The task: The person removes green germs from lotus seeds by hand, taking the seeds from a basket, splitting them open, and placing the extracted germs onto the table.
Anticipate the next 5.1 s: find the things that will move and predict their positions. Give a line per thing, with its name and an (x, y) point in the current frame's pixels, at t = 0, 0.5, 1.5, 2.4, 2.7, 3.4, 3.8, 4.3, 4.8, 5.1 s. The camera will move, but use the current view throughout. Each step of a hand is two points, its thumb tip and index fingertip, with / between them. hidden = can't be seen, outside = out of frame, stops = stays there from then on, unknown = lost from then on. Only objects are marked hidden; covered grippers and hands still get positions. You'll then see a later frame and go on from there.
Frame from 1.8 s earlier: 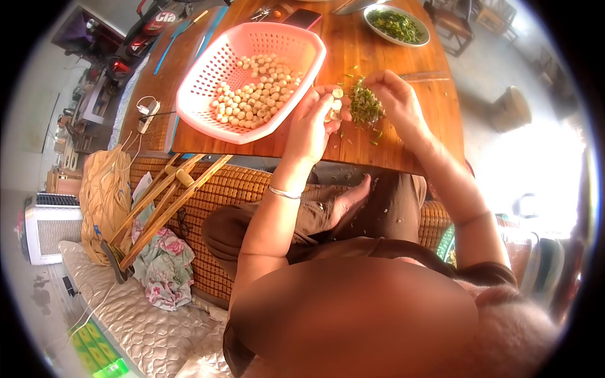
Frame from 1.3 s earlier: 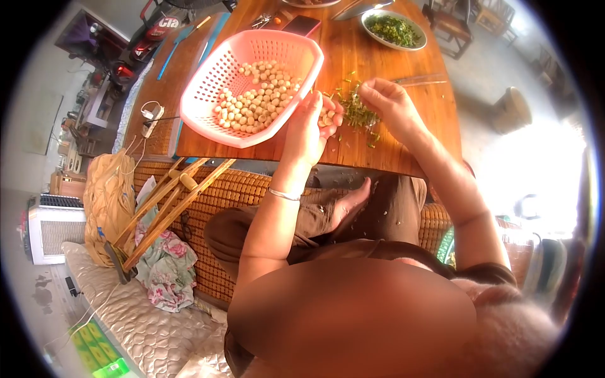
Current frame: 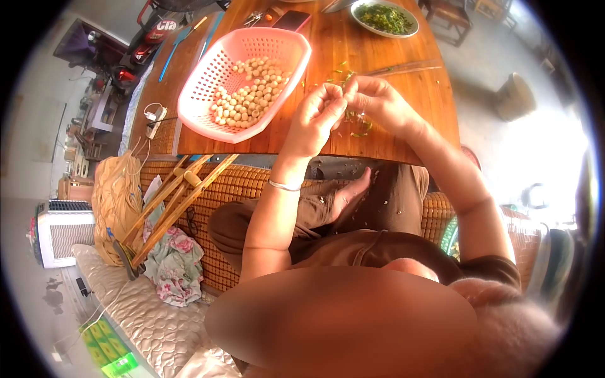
left hand: (343, 100)/(343, 99) (346, 92)/(342, 89) (346, 94)/(343, 93) (333, 88)/(336, 93) (327, 87)/(334, 87) (380, 69)/(385, 60) (333, 54)/(322, 61) (249, 79)/(244, 74) (340, 95)/(339, 85) (348, 97)/(342, 93)
right hand: (347, 95)/(345, 101) (348, 91)/(351, 98) (350, 91)/(349, 103) (344, 96)/(346, 96) (353, 85)/(349, 89) (378, 67)/(354, 69) (370, 66)/(361, 70) (362, 69)/(361, 78) (356, 80)/(351, 85) (351, 85)/(348, 90)

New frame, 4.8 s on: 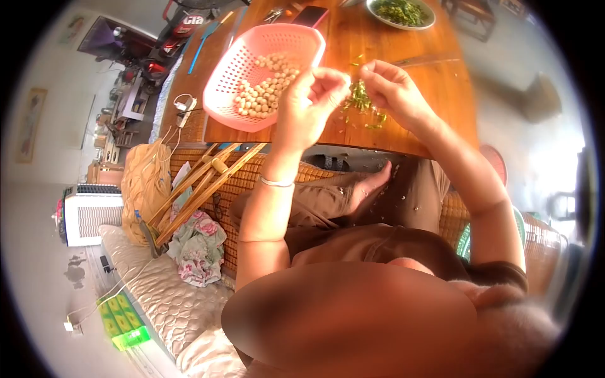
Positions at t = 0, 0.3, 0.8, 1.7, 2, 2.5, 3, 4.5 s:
pale lotus seed: (347, 80) (355, 82) (351, 85) (352, 89) (351, 90) (347, 96) stops
left hand: (346, 87)/(344, 78) (358, 89)/(352, 86) (355, 91)/(349, 89) (350, 95)/(348, 88) (350, 99)/(346, 91) (348, 101)/(343, 94) (350, 103)/(346, 98) (344, 102)/(343, 95)
right hand: (364, 72)/(360, 78) (360, 78)/(358, 83) (356, 87)/(361, 84) (361, 90)/(363, 88) (359, 91)/(362, 88) (354, 97)/(353, 92) (359, 98)/(361, 93) (352, 98)/(353, 91)

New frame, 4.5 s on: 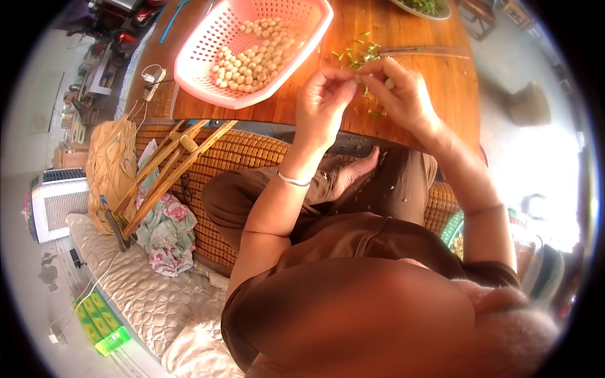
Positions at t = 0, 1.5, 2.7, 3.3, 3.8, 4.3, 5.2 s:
left hand: (353, 84)/(352, 75) (358, 87)/(352, 86) (362, 82)/(357, 77) (357, 82)/(357, 78) (355, 79)/(356, 81) (347, 72)/(353, 73) (337, 75)/(338, 67)
right hand: (364, 80)/(366, 72) (364, 85)/(366, 81) (368, 72)/(367, 77) (367, 76)/(367, 76) (367, 75)/(363, 73) (371, 60)/(363, 72) (390, 47)/(387, 59)

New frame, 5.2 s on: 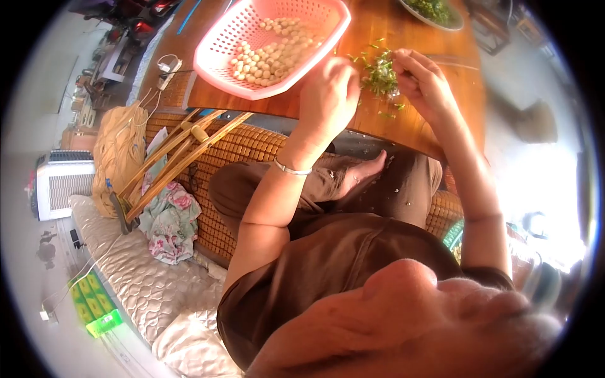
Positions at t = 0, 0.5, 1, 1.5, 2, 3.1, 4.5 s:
left hand: (351, 76)/(352, 68) (304, 47)/(294, 55) outside (278, 24)/(273, 22) (267, 61)/(266, 53) (364, 72)/(367, 68) (375, 82)/(368, 78)
right hand: (402, 53)/(399, 64) (404, 51)/(398, 59) (406, 51)/(399, 57) (409, 49)/(401, 49) (404, 50)/(401, 55) (391, 62)/(384, 65) (385, 74)/(385, 79)

